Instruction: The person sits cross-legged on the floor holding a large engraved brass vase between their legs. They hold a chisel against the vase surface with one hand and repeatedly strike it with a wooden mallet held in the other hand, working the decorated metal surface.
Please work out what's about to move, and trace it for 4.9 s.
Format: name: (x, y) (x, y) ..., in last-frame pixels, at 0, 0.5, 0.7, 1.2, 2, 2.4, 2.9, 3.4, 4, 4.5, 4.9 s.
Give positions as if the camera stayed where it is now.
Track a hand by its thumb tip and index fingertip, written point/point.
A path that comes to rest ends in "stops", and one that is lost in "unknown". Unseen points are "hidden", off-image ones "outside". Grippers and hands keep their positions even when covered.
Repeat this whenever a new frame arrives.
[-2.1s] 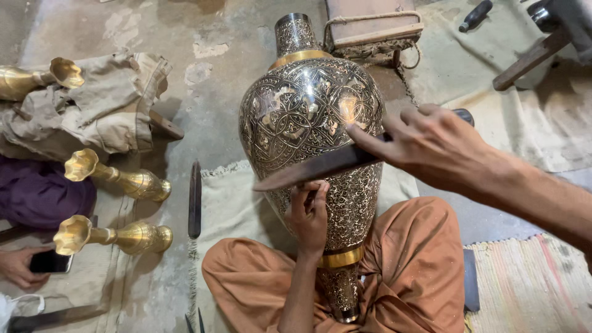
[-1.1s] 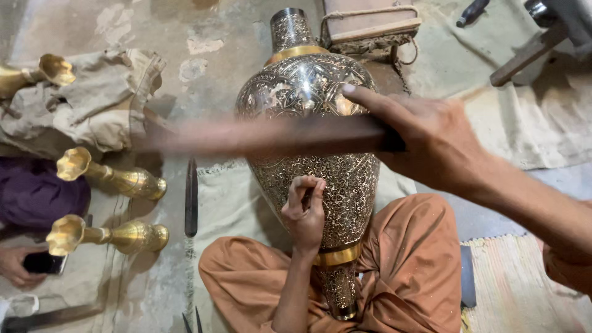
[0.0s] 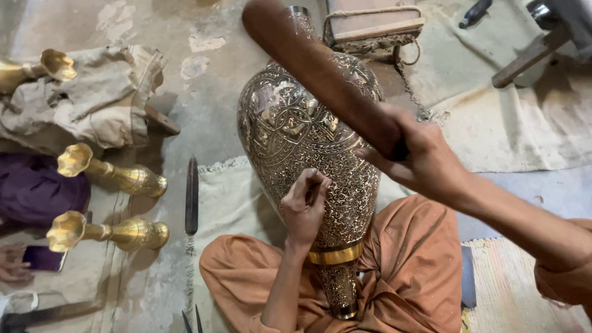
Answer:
dark wooden mallet stick: (333, 81) (339, 137) (361, 151) (379, 147) (373, 89) (380, 147) (445, 98) (383, 146) (396, 152) (383, 144) (375, 141)
small chisel with orange handle: (313, 185) (313, 183) (313, 183) (319, 173) (319, 170) (327, 169) (331, 169) (333, 171) (331, 171) (323, 165) (323, 165)
left hand: (327, 181)/(322, 171) (326, 182)/(319, 167) (327, 182)/(323, 173) (332, 179)/(327, 160) (330, 177)/(327, 161) (332, 181)/(335, 159) (329, 179)/(339, 158) (333, 180)/(340, 160) (329, 172)/(336, 167) (330, 174)/(329, 151) (328, 173)/(330, 153)
right hand: (365, 149)/(370, 101) (393, 147)/(392, 100) (414, 151)/(388, 127) (419, 159)/(405, 129) (387, 148)/(392, 104) (423, 156)/(404, 122) (403, 139)/(425, 132) (409, 166)/(412, 127) (433, 170)/(427, 135) (432, 148)/(412, 123) (413, 139)/(414, 103)

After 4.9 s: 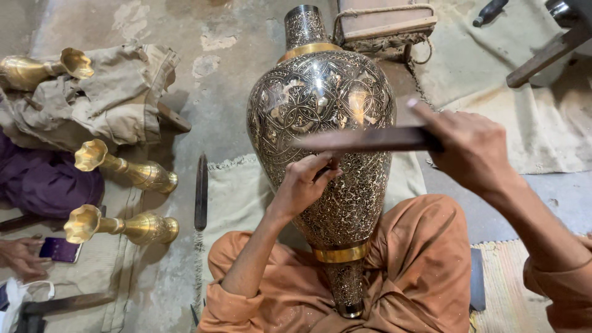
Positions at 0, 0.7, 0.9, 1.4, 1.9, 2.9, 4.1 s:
dark wooden mallet stick: (384, 140) (395, 119) (420, 126) (438, 82) (407, 127) (473, 70) (425, 95)
small chisel with orange handle: (331, 164) (335, 159) (336, 160) (339, 161) (324, 155) (335, 151) (336, 151)
left hand: (336, 172)/(338, 151) (336, 172)/(342, 148) (335, 170)/(341, 148) (339, 173)/(345, 150) (334, 165)/(333, 148) (339, 164)/(343, 139) (336, 166)/(342, 142)
right hand: (422, 138)/(424, 102) (427, 125)/(431, 91) (409, 136)/(411, 106) (409, 149)/(425, 130) (437, 157)/(439, 120) (422, 131)/(439, 101) (434, 125)/(462, 83)

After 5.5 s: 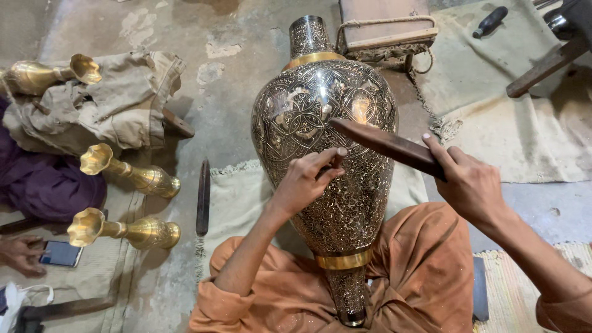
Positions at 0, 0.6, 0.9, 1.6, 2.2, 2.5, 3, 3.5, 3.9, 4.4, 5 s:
dark wooden mallet stick: (393, 147) (419, 149) (445, 200) (452, 196) (452, 199) (453, 200) (437, 203) (446, 206) (434, 210) (426, 247) (405, 237)
small chisel with orange handle: (337, 159) (289, 178) (294, 261) hidden hidden hidden (298, 255) (318, 222) (329, 223) hidden hidden
large engraved black and brass vase: (327, 154) (327, 154) (327, 154) (327, 154) (329, 151) (328, 147) (329, 140) stops
left hand: (341, 171)/(343, 150) (307, 178)/(299, 173) (291, 251)/(289, 242) (320, 249)/(312, 240) (331, 237)/(329, 230) (328, 234)/(322, 230) (309, 252)/(305, 246) (333, 227)/(325, 222) (345, 224)/(335, 214) (343, 231)/(342, 220) (346, 228)/(341, 219)
right hand: (441, 169)/(427, 135) (432, 182)/(444, 148) (426, 228)/(441, 209) (426, 223)/(434, 217) (423, 231)/(434, 228) (423, 236)/(432, 230) (416, 239)/(428, 229) (441, 255)/(452, 228) (467, 256)/(477, 215) (473, 263)/(445, 242) (447, 242)/(414, 221)

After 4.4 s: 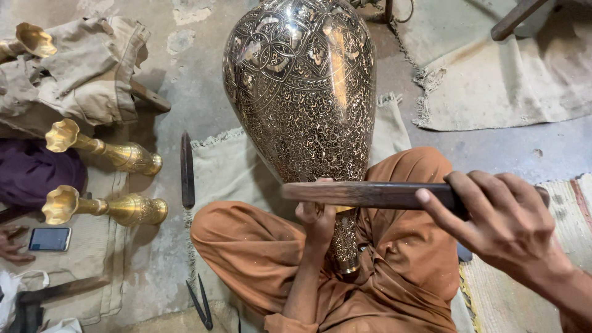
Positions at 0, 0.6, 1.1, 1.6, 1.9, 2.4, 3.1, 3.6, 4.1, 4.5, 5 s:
dark wooden mallet stick: (407, 195) (387, 188) (359, 201) (345, 208) (349, 213) (351, 211) (355, 206) (350, 210) (367, 199) (350, 208) (347, 203)
left hand: (330, 192)/(327, 180) (332, 189)/(326, 180) (333, 189)/(324, 180) (335, 190)/(326, 179) (337, 188)/(332, 182) (337, 194)/(337, 189) (338, 195)/(334, 186) (341, 191)/(342, 191) (336, 196)/(330, 184) stops
right hand: (453, 206)/(425, 188) (429, 189)/(395, 170) (421, 195)/(393, 177) (414, 202)/(392, 173) (417, 194)/(391, 179) (418, 202)/(391, 178) (423, 202)/(395, 178) (420, 202)/(394, 178) (417, 192)/(384, 174) (414, 194)/(383, 171) (410, 190)/(381, 170)

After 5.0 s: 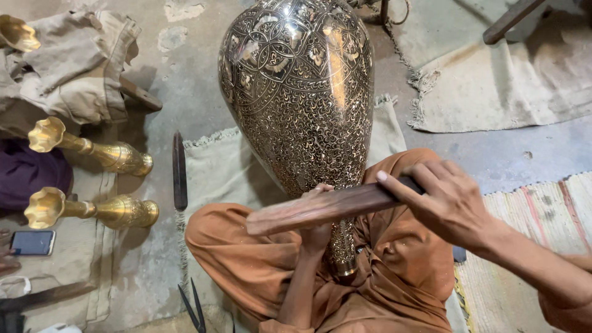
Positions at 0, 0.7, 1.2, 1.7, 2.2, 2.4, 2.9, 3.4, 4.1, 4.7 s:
dark wooden mallet stick: (344, 204) (349, 184) (358, 181) (364, 184) (382, 185) (367, 187) (353, 198) (345, 191) (364, 192) (373, 187)
right hand: (407, 191)/(378, 172) (413, 189)/(386, 165) (418, 187)/(400, 158) (430, 184)/(417, 155) (426, 186)/(396, 168) (438, 182)/(414, 161) (420, 189)/(398, 166) (409, 195)/(392, 160) (408, 196)/(377, 172) (406, 193)/(375, 169)

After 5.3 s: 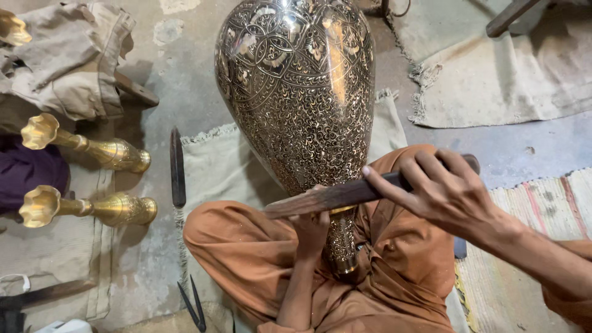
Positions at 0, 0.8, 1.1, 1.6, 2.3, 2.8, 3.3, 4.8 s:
dark wooden mallet stick: (370, 189) (327, 209) (328, 208) (328, 206) (377, 195) (390, 157) (358, 164) (344, 190)
left hand: (328, 202)/(324, 189) (325, 200)/(325, 190) (331, 204)/(326, 192) (327, 202)/(323, 186) (329, 198)/(323, 184) (317, 198)/(307, 194) (323, 192)/(314, 193) (317, 199)/(314, 193)
right hand: (394, 209)/(373, 173) (399, 190)/(369, 167) (404, 189)/(373, 167) (404, 189)/(377, 164) (417, 190)/(379, 173) (448, 158)/(418, 137) (413, 162)/(383, 143) (423, 172)/(384, 152)

